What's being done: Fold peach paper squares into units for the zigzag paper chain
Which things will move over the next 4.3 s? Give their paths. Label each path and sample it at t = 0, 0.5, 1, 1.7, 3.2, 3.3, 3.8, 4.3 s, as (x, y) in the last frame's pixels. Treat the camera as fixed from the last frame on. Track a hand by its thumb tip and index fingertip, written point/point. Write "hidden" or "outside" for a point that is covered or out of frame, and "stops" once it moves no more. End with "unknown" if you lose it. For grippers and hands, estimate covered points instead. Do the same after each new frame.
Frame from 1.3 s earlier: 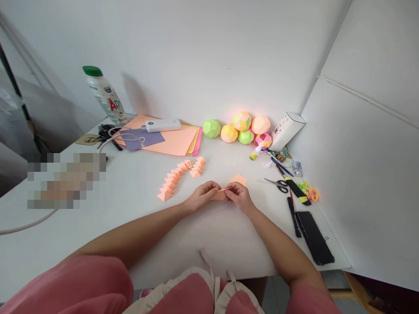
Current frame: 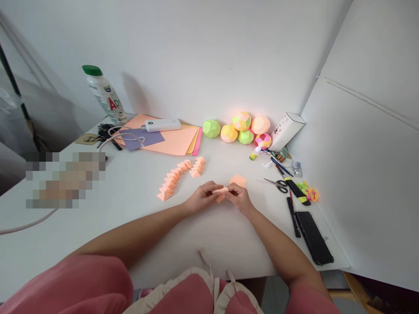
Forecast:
left hand: (221, 193)/(225, 189) (221, 191)/(225, 192) (221, 192)/(225, 192) (221, 193)/(223, 195) (220, 190)/(218, 193) (219, 190)/(218, 193) (216, 186)/(215, 188) (220, 194)/(218, 197)

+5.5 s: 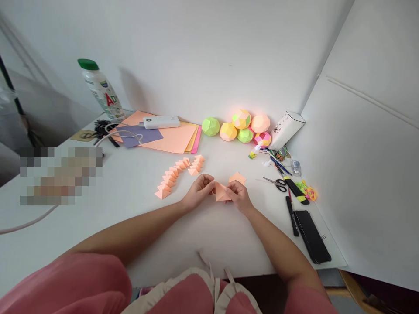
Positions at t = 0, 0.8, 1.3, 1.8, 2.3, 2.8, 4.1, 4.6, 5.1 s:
left hand: (215, 183)/(213, 182) (216, 185)/(214, 183) (219, 191)/(220, 184) (219, 192)/(220, 185) (218, 191)/(220, 185) (219, 191)/(220, 184) (220, 191)/(219, 192) stops
right hand: (225, 189)/(228, 191) (224, 191)/(223, 187) (223, 192)/(220, 189) (222, 192)/(219, 190) (222, 192)/(219, 190) (222, 191)/(219, 188) (220, 193)/(218, 194) stops

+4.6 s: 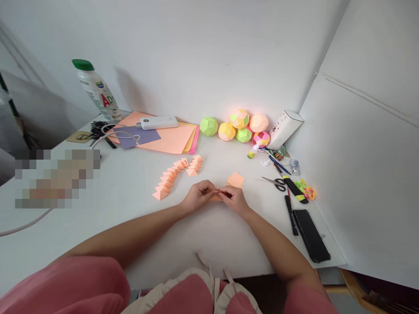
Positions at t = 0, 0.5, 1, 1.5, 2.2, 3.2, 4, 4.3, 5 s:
left hand: (218, 191)/(217, 193) (218, 193)/(219, 193) (217, 191)/(218, 194) (217, 192)/(215, 195) (217, 194)/(214, 196) (214, 191)/(213, 194) (219, 192)/(219, 188) (214, 188)/(215, 179) (216, 187)/(215, 179)
right hand: (219, 193)/(215, 195) (218, 193)/(217, 195) (219, 194)/(218, 197) (219, 194)/(220, 198) (222, 194)/(223, 198) (225, 188)/(225, 192) (223, 191)/(220, 189) (224, 188)/(224, 177) (222, 191)/(221, 187)

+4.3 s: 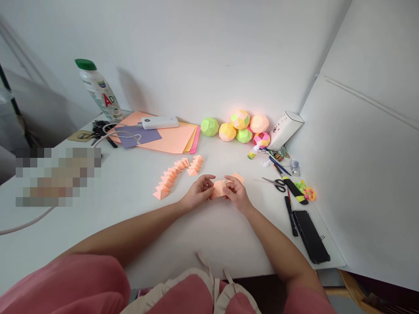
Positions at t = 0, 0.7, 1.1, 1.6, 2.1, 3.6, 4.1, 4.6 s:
left hand: (214, 188)/(215, 179) (216, 187)/(215, 179) (218, 192)/(220, 186) stops
right hand: (224, 188)/(224, 178) (222, 191)/(221, 187) (222, 193)/(220, 188) (221, 192)/(219, 189) (222, 192)/(219, 189) (221, 194)/(219, 191) (220, 194)/(218, 191) (219, 195)/(216, 191)

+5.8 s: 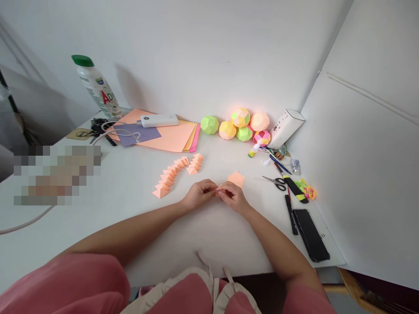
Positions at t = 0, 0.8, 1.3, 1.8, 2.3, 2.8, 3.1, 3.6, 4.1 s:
right hand: (220, 193)/(217, 192) (221, 191)/(223, 193) (222, 190)/(222, 183) (222, 190)/(223, 190) (222, 190)/(223, 190) (221, 192)/(222, 193) (221, 192)/(222, 194) stops

